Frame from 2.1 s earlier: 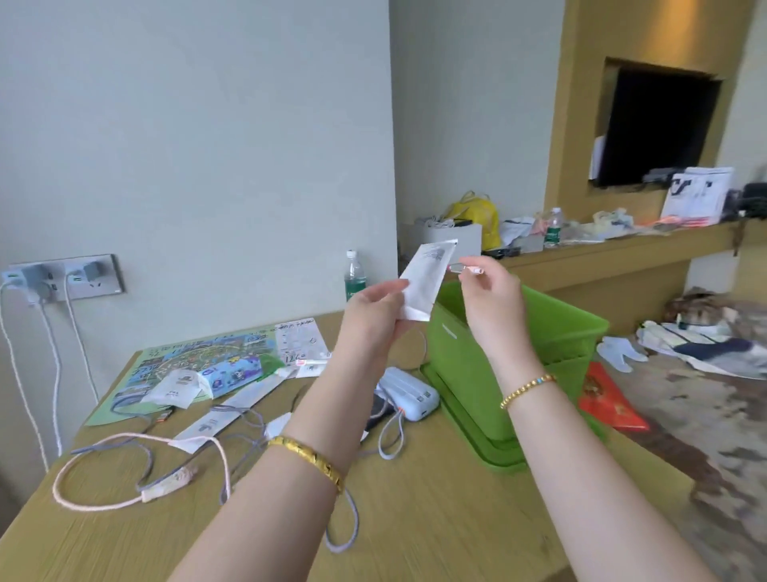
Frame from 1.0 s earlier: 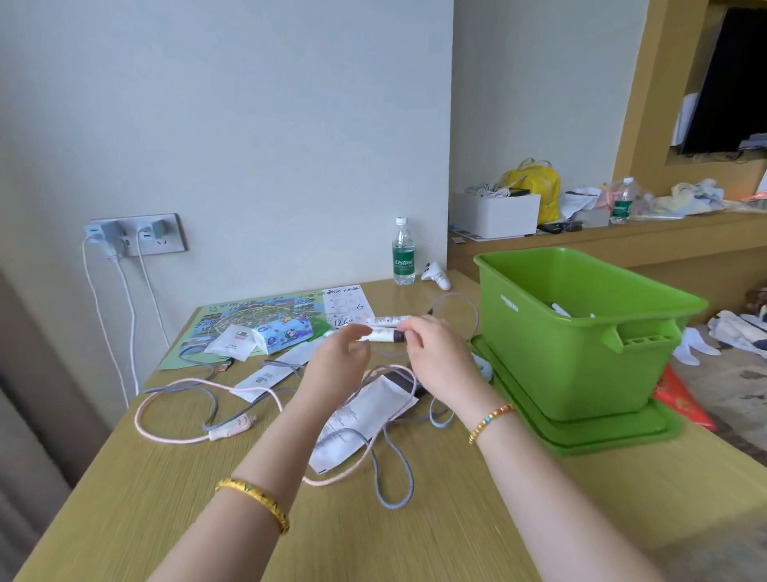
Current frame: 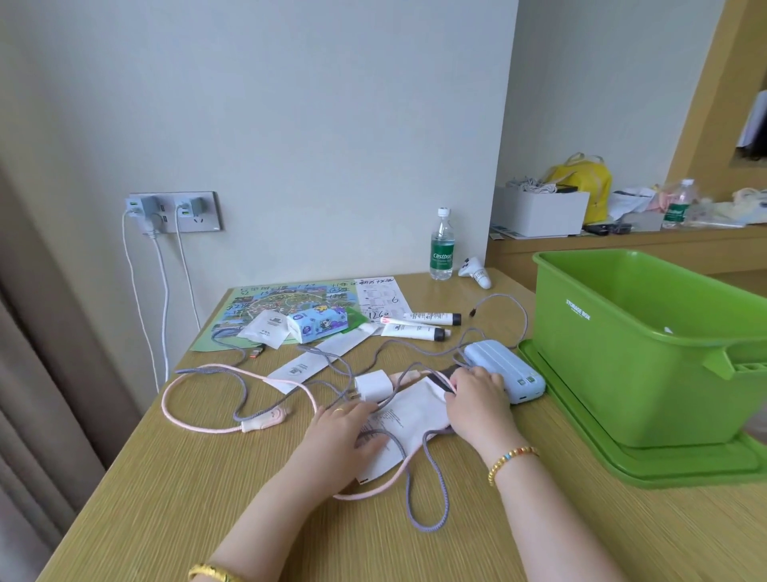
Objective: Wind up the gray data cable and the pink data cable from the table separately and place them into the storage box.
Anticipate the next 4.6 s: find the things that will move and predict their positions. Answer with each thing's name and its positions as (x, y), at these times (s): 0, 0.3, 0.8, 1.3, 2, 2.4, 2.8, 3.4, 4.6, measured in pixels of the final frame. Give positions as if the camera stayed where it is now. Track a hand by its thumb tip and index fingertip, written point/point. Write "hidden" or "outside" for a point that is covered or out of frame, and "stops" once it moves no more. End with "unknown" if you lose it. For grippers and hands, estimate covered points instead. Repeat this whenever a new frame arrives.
gray braided data cable: (401, 450) (387, 430) (380, 424) (356, 413) (373, 399) (361, 424) (274, 397) (282, 386) (327, 397)
pink data cable with white charger: (360, 494) (363, 486) (362, 470) (331, 477) (331, 477) (331, 477) (331, 477) (294, 408) (329, 397)
left hand: (384, 427)/(380, 394) (354, 412)/(364, 406) (353, 409)/(350, 411) (316, 371)/(321, 378) (348, 364)/(353, 368) (282, 360)/(292, 359) (217, 381)/(237, 349) (242, 324)/(250, 318) (233, 348)/(241, 339)
right hand: (450, 389)/(454, 383) (449, 369)/(443, 375) (430, 364)/(423, 378) (452, 355)/(449, 378) (449, 356)/(442, 314) (427, 358)/(427, 334) (271, 407)/(277, 373) (326, 360)/(320, 342) (417, 331)/(398, 337)

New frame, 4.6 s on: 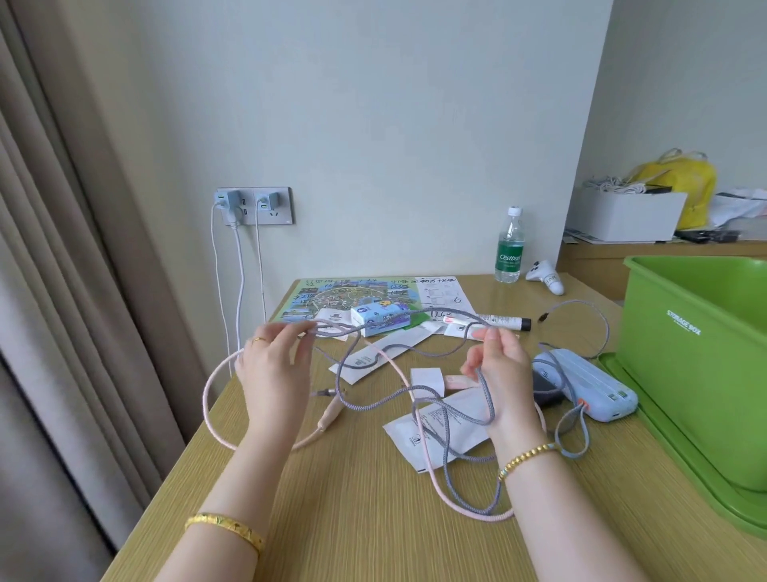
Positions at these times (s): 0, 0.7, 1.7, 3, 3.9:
gray braided data cable: (401, 390) (388, 381) (401, 396) (373, 400) (412, 381)
pink data cable with white charger: (407, 390) (427, 439) stops
left hand: (308, 334)/(315, 326) (328, 354)/(335, 324) (326, 396)/(337, 395) (348, 348)/(353, 345) (302, 347)/(326, 344)
right hand: (491, 332)/(471, 336) (426, 359)/(390, 368) (418, 340)/(398, 315) (367, 400)/(372, 367) (478, 317)/(449, 314)

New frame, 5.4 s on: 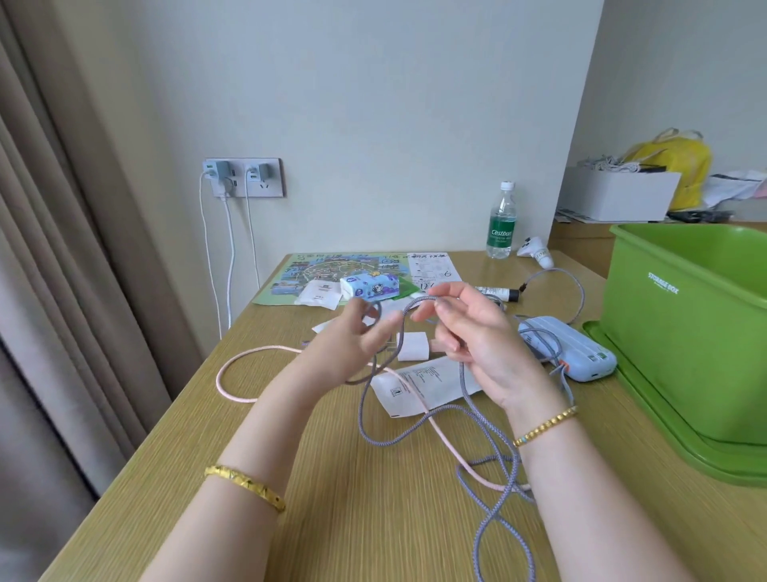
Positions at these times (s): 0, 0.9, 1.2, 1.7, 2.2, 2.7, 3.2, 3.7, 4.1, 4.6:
gray braided data cable: (401, 348) (375, 367) (375, 375) (364, 355) (398, 344) (396, 333) (375, 324) (349, 335) (342, 335) (382, 329)
left hand: (396, 313)/(376, 315) (340, 280)/(357, 302) (308, 277)/(337, 280) (285, 283)/(303, 290) (414, 321)/(402, 339) (386, 314)/(385, 344) (338, 274)/(354, 300) (312, 288)/(337, 298) (321, 286)/(329, 294) (394, 293)/(389, 317)
right hand: (433, 303)/(427, 295) (406, 337)/(395, 353) (388, 376)/(377, 400) (395, 359)/(403, 368) (430, 316)/(421, 293) (425, 308)/(411, 312) (456, 293)/(444, 297) (378, 371)/(382, 396) (391, 380)/(392, 391) (436, 314)/(432, 298)

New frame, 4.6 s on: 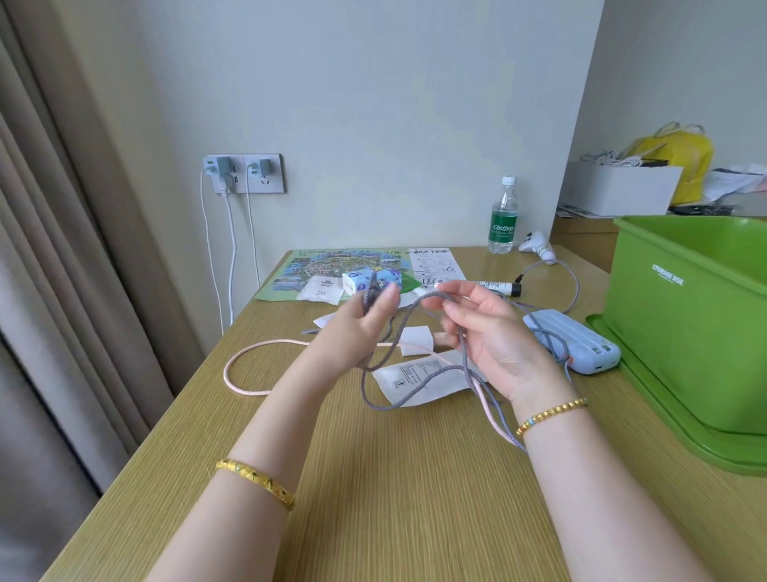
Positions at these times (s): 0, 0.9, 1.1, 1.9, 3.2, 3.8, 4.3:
gray braided data cable: (386, 322) (349, 315) (350, 312) (392, 343) (400, 348) (347, 291) (326, 296)
left hand: (398, 285)/(394, 310) (318, 270)/(350, 288) (314, 269)/(357, 282) (406, 335)/(400, 351) (409, 348)/(413, 362) (344, 268)/(363, 285) (323, 272)/(337, 284)
right hand: (440, 306)/(437, 291) (407, 353)/(409, 373) (392, 368)/(390, 388) (410, 326)/(403, 289) (419, 320)/(404, 314) (395, 344)/(384, 329) (415, 320)/(406, 331)

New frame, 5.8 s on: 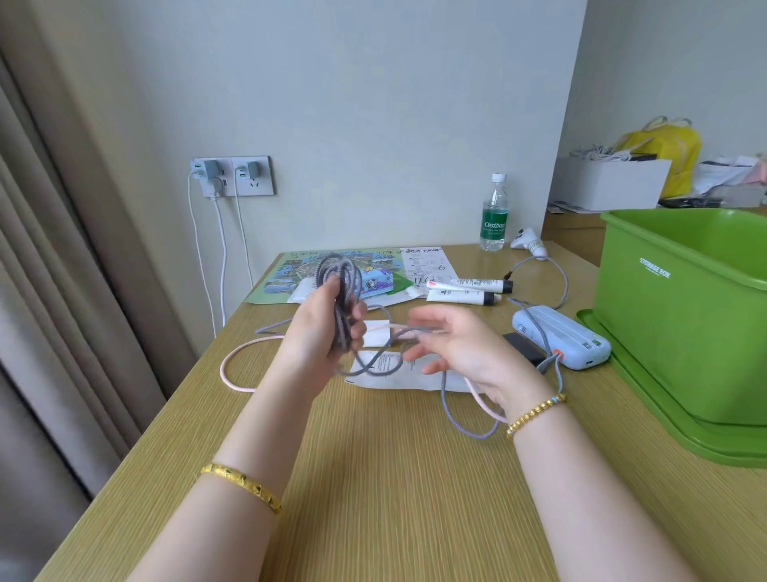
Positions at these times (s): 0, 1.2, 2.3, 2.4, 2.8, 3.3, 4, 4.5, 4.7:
gray braided data cable: (343, 300) (343, 296) (357, 303) (338, 295) (336, 295) (340, 297) (391, 328) (396, 329) (385, 321)
left hand: (337, 275)/(351, 297) (339, 274)/(363, 283) (352, 279)/(369, 306) (332, 271)/(355, 291) (318, 268)/(355, 274) (336, 276)/(344, 295) (395, 316)/(401, 351) (402, 319)/(403, 342) (386, 302)/(386, 342)
right hand: (419, 336)/(405, 315) (369, 355)/(377, 375) (402, 319)/(404, 321) (399, 333)/(400, 345) (396, 355)/(402, 379) (439, 298)/(437, 305) (413, 289)/(414, 278) (408, 313)/(398, 298) (427, 287)/(420, 302)

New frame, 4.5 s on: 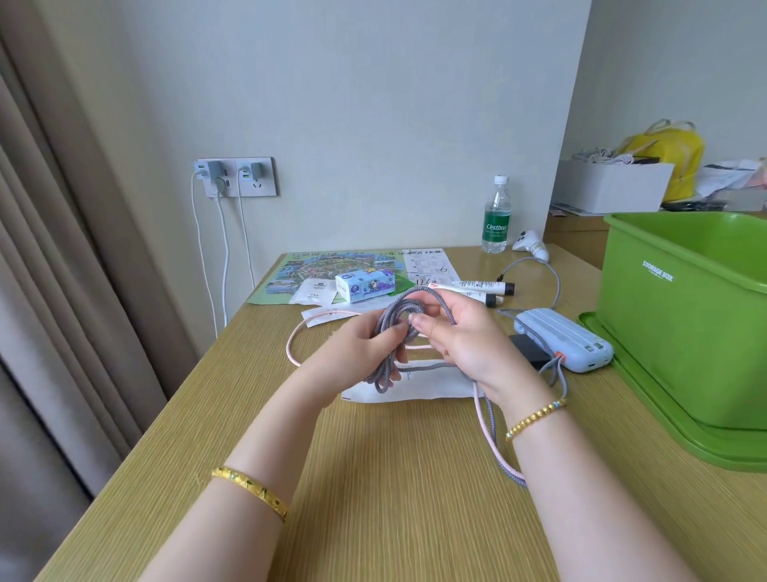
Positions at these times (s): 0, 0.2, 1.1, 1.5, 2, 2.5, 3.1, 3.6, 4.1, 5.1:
gray braided data cable: (398, 330) (387, 322) (324, 302) (370, 320) (399, 336) (400, 346) (342, 302) (345, 300) (340, 297) (339, 299)
pink data cable with white charger: (422, 348) (422, 348) (422, 348) (422, 348) (422, 348) (422, 348) (422, 348) (422, 348) (418, 345) (431, 318)
left hand: (404, 320)/(404, 343) (388, 303)/(388, 343) (304, 279)/(324, 292) (389, 301)/(366, 320) (397, 329)/(392, 348) (406, 338)/(415, 357) (327, 280)/(356, 292) (319, 273)/(355, 279) (314, 270)/(306, 272) (332, 295)/(340, 304)
right hand: (409, 314)/(400, 299) (428, 288)/(422, 304) (399, 340)/(403, 353) (417, 322)/(428, 327) (412, 311)/(426, 288) (426, 306)/(412, 303) (433, 312)/(418, 310) (430, 333)/(419, 335) (461, 323)/(438, 304) (484, 311)/(465, 293)

